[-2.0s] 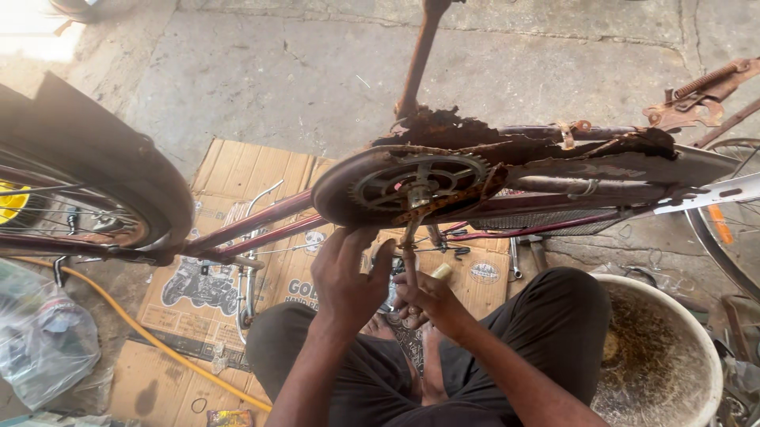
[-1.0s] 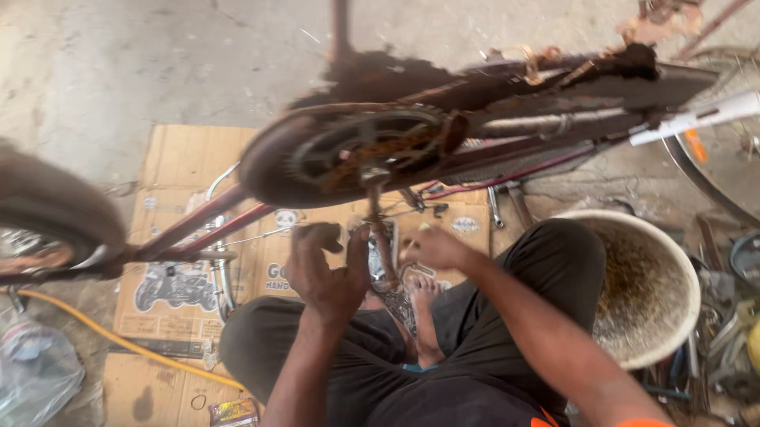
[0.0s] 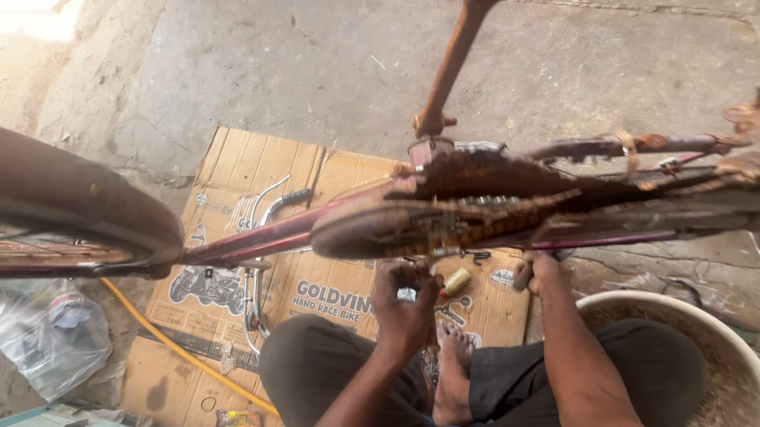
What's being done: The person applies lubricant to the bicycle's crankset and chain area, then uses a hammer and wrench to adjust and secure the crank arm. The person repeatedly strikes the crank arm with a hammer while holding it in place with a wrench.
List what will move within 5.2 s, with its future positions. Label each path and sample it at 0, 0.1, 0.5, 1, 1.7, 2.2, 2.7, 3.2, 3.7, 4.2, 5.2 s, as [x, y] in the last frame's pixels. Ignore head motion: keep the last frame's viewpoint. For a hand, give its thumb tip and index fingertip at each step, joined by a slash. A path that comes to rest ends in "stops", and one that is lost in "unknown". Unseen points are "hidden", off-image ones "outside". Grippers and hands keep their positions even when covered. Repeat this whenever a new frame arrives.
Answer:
wooden-handled hammer: [526, 270] [538, 273] outside outside outside outside outside outside [697, 178] [587, 187] [645, 137]
rusty bicycle crank arm: [430, 255] [430, 255] [445, 283] [451, 283] [451, 276] [454, 276] [458, 279] [464, 280] [472, 278] [478, 264] [492, 247]
left hand: [436, 278]/[416, 275] [437, 278]/[418, 275] [439, 287]/[434, 285] [461, 299]/[455, 284] [460, 299]/[456, 285] [464, 297]/[461, 285] [470, 298]/[464, 309] [486, 300]/[484, 307] [505, 304]/[498, 316] [522, 302]/[520, 317] [549, 297]/[551, 309]
right hand: [524, 242]/[521, 245] [527, 238]/[521, 240] [551, 387]/[545, 394] outside outside outside outside outside outside/[677, 129] [619, 366]/[619, 106] [588, 280]/[669, 58]

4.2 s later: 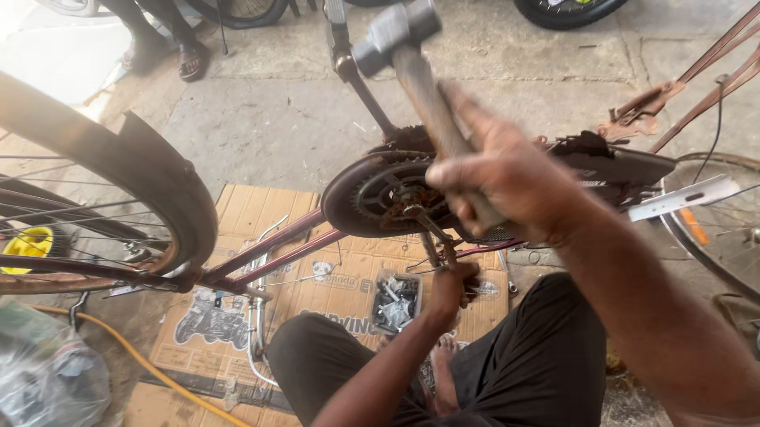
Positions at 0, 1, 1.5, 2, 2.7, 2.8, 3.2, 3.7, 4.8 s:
wooden-handled hammer: [425, 95] [455, 86] [426, 99] [545, 85] [525, 258] [509, 268] [494, 276] [498, 263] [490, 263]
rusty bicycle crank arm: [432, 228] [443, 217] stops
left hand: [473, 264]/[473, 275] [490, 255]/[494, 265] [492, 256]/[498, 269] [492, 258]/[489, 272] [400, 210]/[388, 194] [393, 210]/[389, 198] [400, 224]/[394, 206] [399, 210]/[394, 201] [423, 207]/[406, 210]
right hand: [450, 162]/[446, 77] [443, 143]/[464, 59] [458, 154]/[464, 71] [533, 131]/[550, 38] [496, 287]/[509, 258] [484, 297]/[493, 271] [472, 299]/[480, 276] [474, 292]/[491, 252] [463, 298]/[476, 267]

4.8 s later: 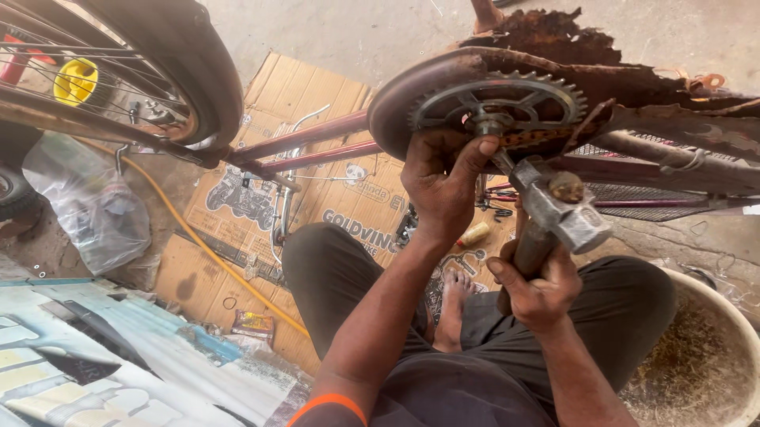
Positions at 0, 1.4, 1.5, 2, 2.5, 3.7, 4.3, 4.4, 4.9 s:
wooden-handled hammer: [544, 231] [548, 228] [549, 232] [505, 229] [534, 232] [557, 218] [616, 249] [605, 247] [602, 262]
left hand: [487, 143]/[463, 142] [465, 144]/[457, 134] [461, 148]/[452, 136] [457, 172]/[437, 151] [461, 142]/[454, 134] [463, 121]/[458, 112] [490, 195]/[486, 190] [505, 210]/[501, 204] [600, 250]/[603, 235]
right hand: [496, 260]/[525, 231] [502, 258]/[527, 227] [501, 257]/[529, 223] [478, 270]/[502, 266] [488, 255]/[504, 256] [502, 242]/[533, 216] [570, 252]/[593, 238] [565, 249]/[586, 238] [551, 273]/[604, 254]

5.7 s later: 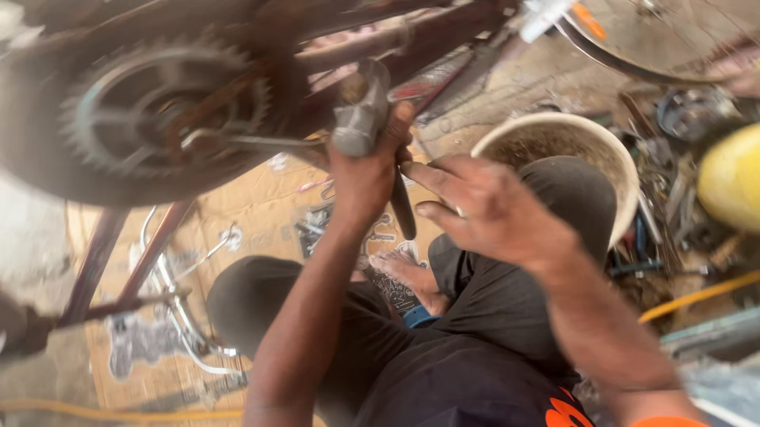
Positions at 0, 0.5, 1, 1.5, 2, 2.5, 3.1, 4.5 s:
wooden-handled hammer: [370, 130] [441, 66] [435, 105] [434, 102] [471, 98] [440, 92] [599, 58] [566, 176]
round white basin: [556, 160] [556, 160] [556, 160] [556, 160] [539, 190] [649, 144] outside outside
long chrome socket wrench: hidden [640, 186] [640, 186] [640, 186] [640, 186] [640, 186] [640, 186] [595, 176]
left hand: [408, 110]/[403, 117] [445, 79]/[446, 60] [441, 121]/[435, 106] [439, 108]/[440, 99] [485, 117]/[475, 108] [464, 104]/[455, 100] [629, 76]/[607, 78] [588, 172]/[580, 174]
right hand: [419, 209]/[409, 164] [456, 98]/[458, 79] [473, 120]/[476, 91] [454, 123]/[450, 84] [553, 130]/[557, 129] [711, 210]/[714, 210] outside [597, 179]/[602, 182]

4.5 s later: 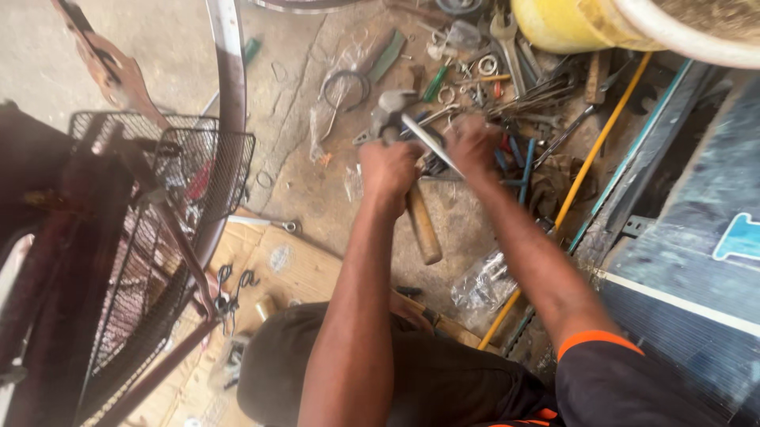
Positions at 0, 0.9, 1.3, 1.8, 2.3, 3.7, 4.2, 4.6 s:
wooden-handled hammer: [404, 166] [417, 153] [416, 159] [401, 157] [401, 148] outside outside outside
small steel wrench: hidden hidden hidden hidden [504, 43] [211, 364] outside outside
long chrome socket wrench: [430, 142] [446, 161] [446, 161] [446, 161] [446, 161] [446, 161] hidden hidden
left hand: [420, 146]/[414, 152] [435, 144]/[426, 147] [433, 154]/[426, 156] [419, 160]/[412, 164] [419, 146]/[414, 148] outside outside [196, 408]/[159, 408]
right hand: [443, 119]/[450, 116] [444, 113]/[471, 87] [433, 142]/[456, 125] [481, 68]/[504, 40] [480, 79]/[496, 45] [218, 389]/[206, 365] outside outside

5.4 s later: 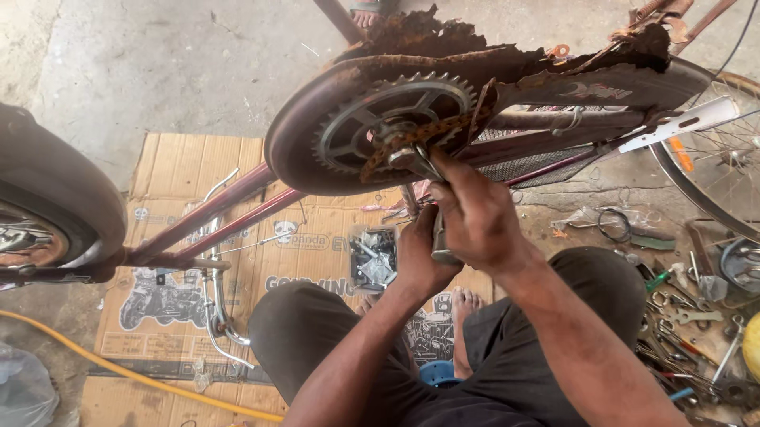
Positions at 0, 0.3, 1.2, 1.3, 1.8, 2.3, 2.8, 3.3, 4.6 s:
wooden-handled hammer: [443, 237] [447, 237] [387, 227] [385, 219] [392, 215] [391, 210] [392, 214] [392, 210] [396, 208]
small steel wrench: [429, 164] [434, 166] [432, 149] [431, 150] [459, 163] [452, 161] [429, 143] [440, 148] [443, 145]
left hand: [469, 246]/[447, 215] [478, 247]/[449, 221] [435, 221]/[396, 179] [430, 215]/[402, 183] [423, 214]/[408, 192] [426, 214]/[408, 189] [428, 219]/[413, 193] [426, 215]/[411, 192] [431, 212]/[419, 188]
right hand: [434, 183]/[434, 151] [448, 182]/[444, 155] [462, 185]/[454, 160] [461, 188]/[442, 145] [477, 186]/[478, 156] [485, 193]/[473, 160] [457, 185]/[463, 165] [457, 165]/[458, 144] [479, 197]/[462, 147]

